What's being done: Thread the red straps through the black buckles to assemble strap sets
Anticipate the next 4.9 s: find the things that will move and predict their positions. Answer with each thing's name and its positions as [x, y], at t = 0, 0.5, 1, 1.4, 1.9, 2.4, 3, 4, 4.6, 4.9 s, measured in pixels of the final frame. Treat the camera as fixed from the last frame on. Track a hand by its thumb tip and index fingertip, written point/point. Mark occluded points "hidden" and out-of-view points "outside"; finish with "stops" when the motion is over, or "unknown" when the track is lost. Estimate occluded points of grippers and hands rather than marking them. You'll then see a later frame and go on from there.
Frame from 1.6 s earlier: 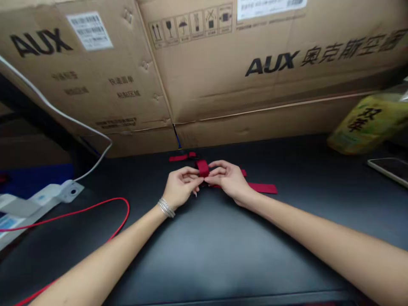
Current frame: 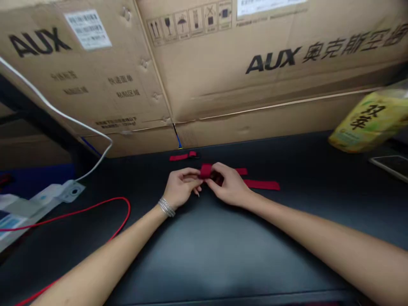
red webbing strap: [206, 170] [208, 168] [205, 168] [200, 169] [198, 168] [201, 167] [203, 166] [207, 167] stops
left hand: [206, 180]/[203, 176] [208, 180]/[204, 176] [208, 181]/[202, 178] [203, 178]/[197, 177] [200, 178]/[194, 178] [202, 173]/[200, 179] [207, 179]/[203, 176] stops
right hand: [209, 180]/[207, 180] [208, 179]/[208, 180] [207, 181]/[210, 182] [206, 183]/[205, 175] [206, 182]/[201, 182] [207, 177]/[205, 179] [208, 175]/[207, 177] [206, 178]/[209, 180] [204, 180]/[212, 173] [205, 178]/[216, 168]

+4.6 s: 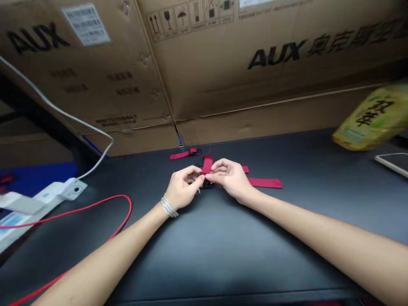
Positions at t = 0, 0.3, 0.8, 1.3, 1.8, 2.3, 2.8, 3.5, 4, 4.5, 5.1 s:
red webbing strap: [207, 165] [208, 165] [207, 164] [205, 165] [208, 165] [208, 165] [206, 169] [208, 166] [207, 169] [207, 172] [207, 174]
right hand: [205, 178]/[213, 171] [206, 176]/[217, 165] [207, 175]/[213, 160] [207, 172]/[211, 158] [206, 174]/[211, 159] [205, 175]/[210, 159] [204, 177]/[203, 166] [205, 177]/[207, 157] [203, 178]/[203, 164] [205, 183]/[200, 172] [207, 184]/[199, 175]

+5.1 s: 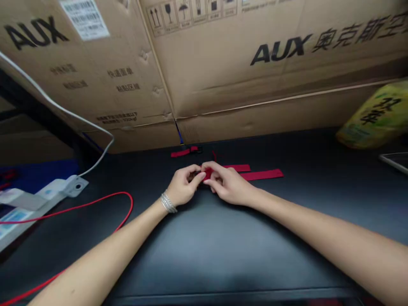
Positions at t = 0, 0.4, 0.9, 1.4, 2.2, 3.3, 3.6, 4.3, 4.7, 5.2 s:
red webbing strap: [208, 173] [208, 170] [207, 168] [209, 163] [206, 161] [206, 162] [207, 162] [211, 164] [218, 163] [217, 165]
left hand: [207, 174]/[206, 178] [206, 172]/[204, 177] [208, 173]/[205, 172] [207, 174]/[203, 170] [207, 171]/[203, 169] [206, 172]/[201, 170] [206, 172]/[204, 169] [208, 173]/[205, 167] [208, 173]/[208, 167] [205, 168]/[204, 163]
right hand: [208, 182]/[200, 173] [209, 181]/[203, 170] [205, 177]/[202, 167] [207, 175]/[209, 153] [207, 173]/[209, 175] [206, 173]/[208, 170] [207, 173]/[208, 169] [209, 169]/[208, 169] [210, 171]/[212, 160] [209, 174]/[208, 164]

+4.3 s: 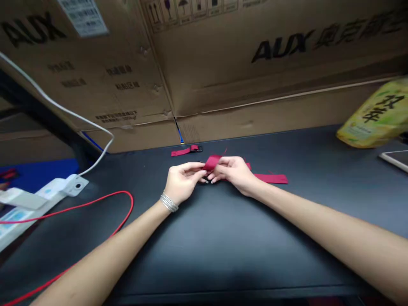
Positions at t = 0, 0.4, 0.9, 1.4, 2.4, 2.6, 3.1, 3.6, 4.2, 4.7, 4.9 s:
red webbing strap: [212, 162] [219, 162] [218, 164] [218, 167] [212, 186] [214, 188] [211, 183] [213, 182] [209, 161] [205, 165] [206, 165]
left hand: [209, 172]/[206, 166] [209, 172]/[209, 166] [206, 167]/[204, 162] [206, 168]/[206, 167] [206, 169]/[208, 170] [207, 171]/[209, 177] [209, 172]/[211, 179] [211, 174]/[213, 177] [212, 173]/[209, 176] [210, 167]/[207, 170] [212, 171]/[208, 172]
right hand: [210, 168]/[209, 168] [210, 170]/[212, 159] [210, 173]/[208, 163] [210, 175]/[206, 164] [210, 175]/[206, 175] [209, 174]/[209, 172] [210, 172]/[214, 171] [211, 170]/[213, 168] [210, 162]/[214, 161] [208, 176]/[210, 167] [209, 175]/[214, 165]

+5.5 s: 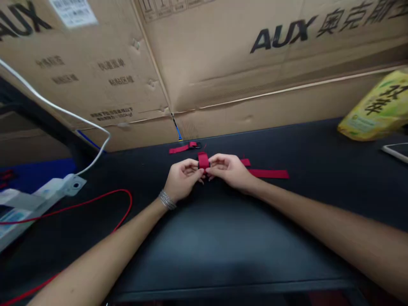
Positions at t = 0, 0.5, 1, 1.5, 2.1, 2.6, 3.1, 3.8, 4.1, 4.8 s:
left hand: [208, 171]/[205, 169] [204, 167]/[202, 161] [204, 165]/[203, 162] [206, 168]/[205, 163] [206, 169]/[207, 165] [208, 169]/[204, 167] [202, 168]/[201, 163] [201, 168]/[202, 165] [201, 169]/[203, 165] [204, 168]/[204, 162]
right hand: [205, 171]/[208, 165] [212, 166]/[207, 164] [212, 168]/[204, 162] [206, 167]/[210, 165] stops

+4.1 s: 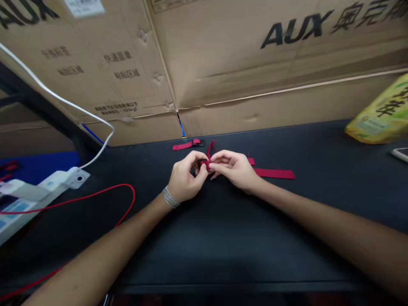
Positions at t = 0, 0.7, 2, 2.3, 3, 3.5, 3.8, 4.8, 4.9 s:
red webbing strap: [208, 156] [213, 153] [217, 150] stops
right hand: [209, 167]/[212, 162] [211, 166]/[215, 164] [215, 162]/[215, 162] [216, 162]/[214, 162] [215, 164]/[214, 164] [216, 163]/[215, 163] [217, 163]/[216, 164] [215, 164]/[215, 155] [215, 163]/[216, 157]

